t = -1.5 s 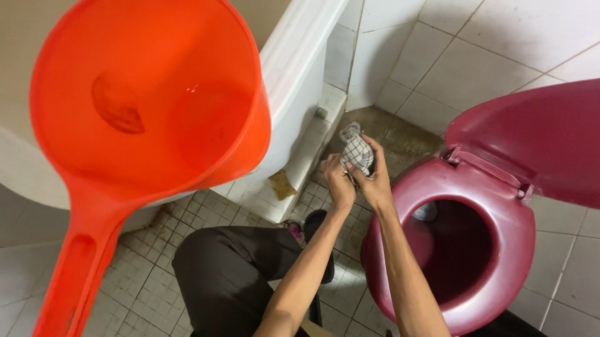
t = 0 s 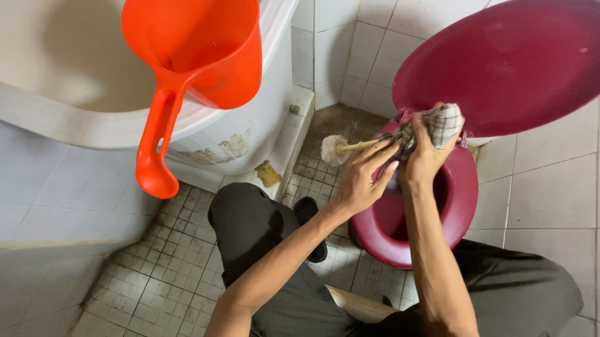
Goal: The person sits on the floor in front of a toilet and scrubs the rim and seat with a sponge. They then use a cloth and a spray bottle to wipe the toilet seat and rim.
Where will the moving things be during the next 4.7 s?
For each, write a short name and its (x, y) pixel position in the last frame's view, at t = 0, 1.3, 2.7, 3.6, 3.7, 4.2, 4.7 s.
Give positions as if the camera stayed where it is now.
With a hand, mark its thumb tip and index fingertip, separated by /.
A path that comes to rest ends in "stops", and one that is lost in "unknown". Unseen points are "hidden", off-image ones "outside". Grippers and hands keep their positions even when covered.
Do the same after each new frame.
toilet brush with checkered cloth wrapped around its handle: (408, 139) (474, 213) (431, 218) (430, 213) (431, 213) (446, 219) (456, 228)
pink spray bottle: hidden hidden (279, 205) (279, 192) (280, 192) (393, 221) (409, 208)
left hand: (394, 165)/(397, 143) (450, 213)/(459, 205) (283, 201)/(273, 195) (274, 201)/(266, 201) (275, 198)/(265, 199) (349, 191)/(334, 185) (402, 203)/(394, 197)
right hand: (418, 118)/(438, 109) (475, 201)/(482, 200) (444, 208)/(453, 208) (441, 202)/(449, 204) (442, 201)/(453, 200) (458, 204)/(468, 203) (467, 216)/(475, 215)

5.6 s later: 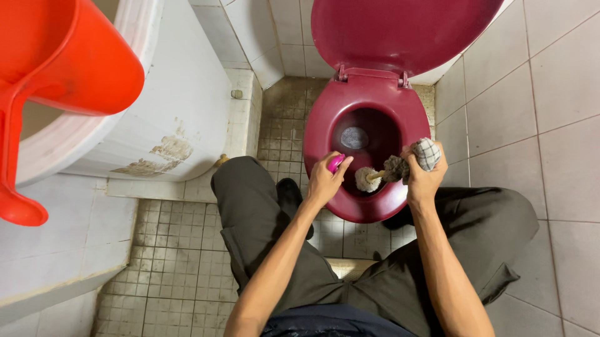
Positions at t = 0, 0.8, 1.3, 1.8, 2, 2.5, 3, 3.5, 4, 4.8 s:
toilet brush with checkered cloth wrapped around its handle: (400, 166) (407, 165) (412, 167) (412, 168) (411, 168) (401, 172) (398, 168) (412, 164) (405, 162) (376, 163)
pink spray bottle: (332, 167) (345, 162) (334, 170) (328, 188) (329, 184) (328, 170) (331, 171) (335, 185) (329, 183) (321, 182)
left hand: (351, 159)/(344, 164) (361, 163)/(348, 160) (356, 166)/(342, 165) (349, 179)/(341, 162) (349, 166)/(344, 164) (343, 162)/(332, 154) (343, 160)/(338, 153) (356, 172)/(347, 184) (353, 172)/(346, 173) (341, 162)/(339, 167)
right hand: (406, 150)/(416, 149) (418, 154)/(427, 154) (426, 152)/(433, 155) (423, 154)/(433, 155) (421, 155)/(430, 156) (409, 158)/(418, 158) (405, 153)/(414, 154) (423, 151)/(431, 151) (413, 152)/(422, 153) (373, 162)/(377, 160)

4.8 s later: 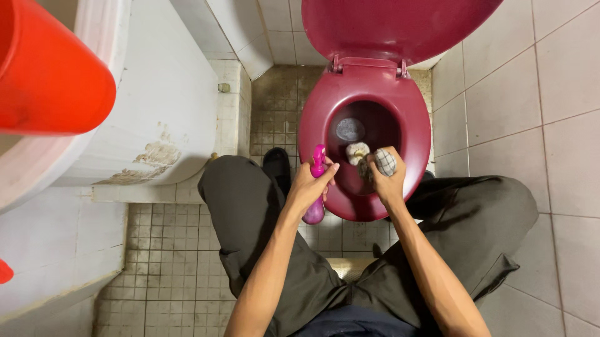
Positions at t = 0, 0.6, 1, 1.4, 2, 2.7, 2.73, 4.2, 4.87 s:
toilet brush with checkered cloth wrapped around its handle: (373, 161) (369, 178) (373, 172) (370, 168) (367, 170) (366, 179) (366, 179) (375, 164) (369, 173)
pink spray bottle: (316, 185) (327, 179) (328, 176) (329, 176) stops
left hand: (336, 164)/(334, 169) (349, 164)/(342, 161) (349, 164)/(341, 163) (350, 163)/(342, 161) stops
right hand: (369, 160)/(374, 158) (370, 180)/(373, 174) (372, 171)/(376, 169) (363, 169)/(368, 166) (355, 169)/(360, 168) (354, 180)/(362, 178) (354, 179)/(362, 176) (372, 158)/(377, 161) (357, 171)/(363, 171)

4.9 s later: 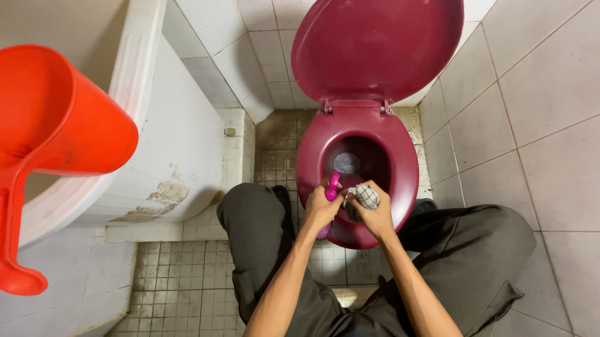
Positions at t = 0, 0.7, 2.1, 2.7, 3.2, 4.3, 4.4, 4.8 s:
right hand: (351, 196)/(356, 196) (358, 191)/(365, 191) (359, 192)/(365, 195) (361, 186)/(367, 191) (359, 194)/(365, 195) (350, 201)/(356, 201) (351, 197)/(357, 198) (349, 196)/(356, 196)

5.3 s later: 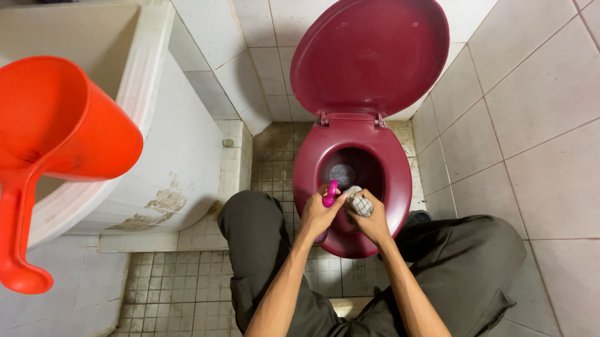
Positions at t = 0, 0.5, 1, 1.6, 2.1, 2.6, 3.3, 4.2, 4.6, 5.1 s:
right hand: (345, 207)/(352, 203) (346, 207)/(352, 201) (353, 199)/(358, 201) (350, 203)/(356, 201) (349, 201)/(356, 201) (352, 201)/(356, 200) (363, 197)/(370, 202) (352, 204)/(355, 203) (357, 204)/(362, 204) (356, 208)/(361, 208)

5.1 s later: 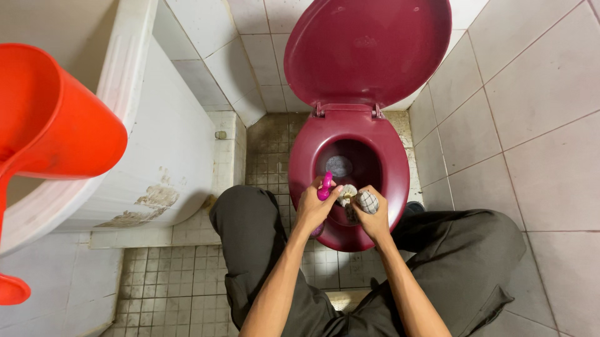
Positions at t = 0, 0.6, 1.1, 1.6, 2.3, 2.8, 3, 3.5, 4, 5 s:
left hand: (341, 187)/(334, 187) (339, 186)/(330, 185) (342, 187)/(333, 186) (340, 186)/(331, 184) (346, 187)/(338, 187) (350, 193)/(345, 191) (348, 193)/(342, 190) (347, 189)/(339, 184) stops
right hand: (351, 201)/(356, 201) (350, 196)/(353, 197) (351, 198)/(356, 199) (349, 202)/(353, 205) (347, 198)/(353, 197) (340, 202)/(345, 195) (341, 210)/(344, 200) (356, 198)/(362, 198) (364, 190)/(368, 188) (363, 193)/(365, 191)

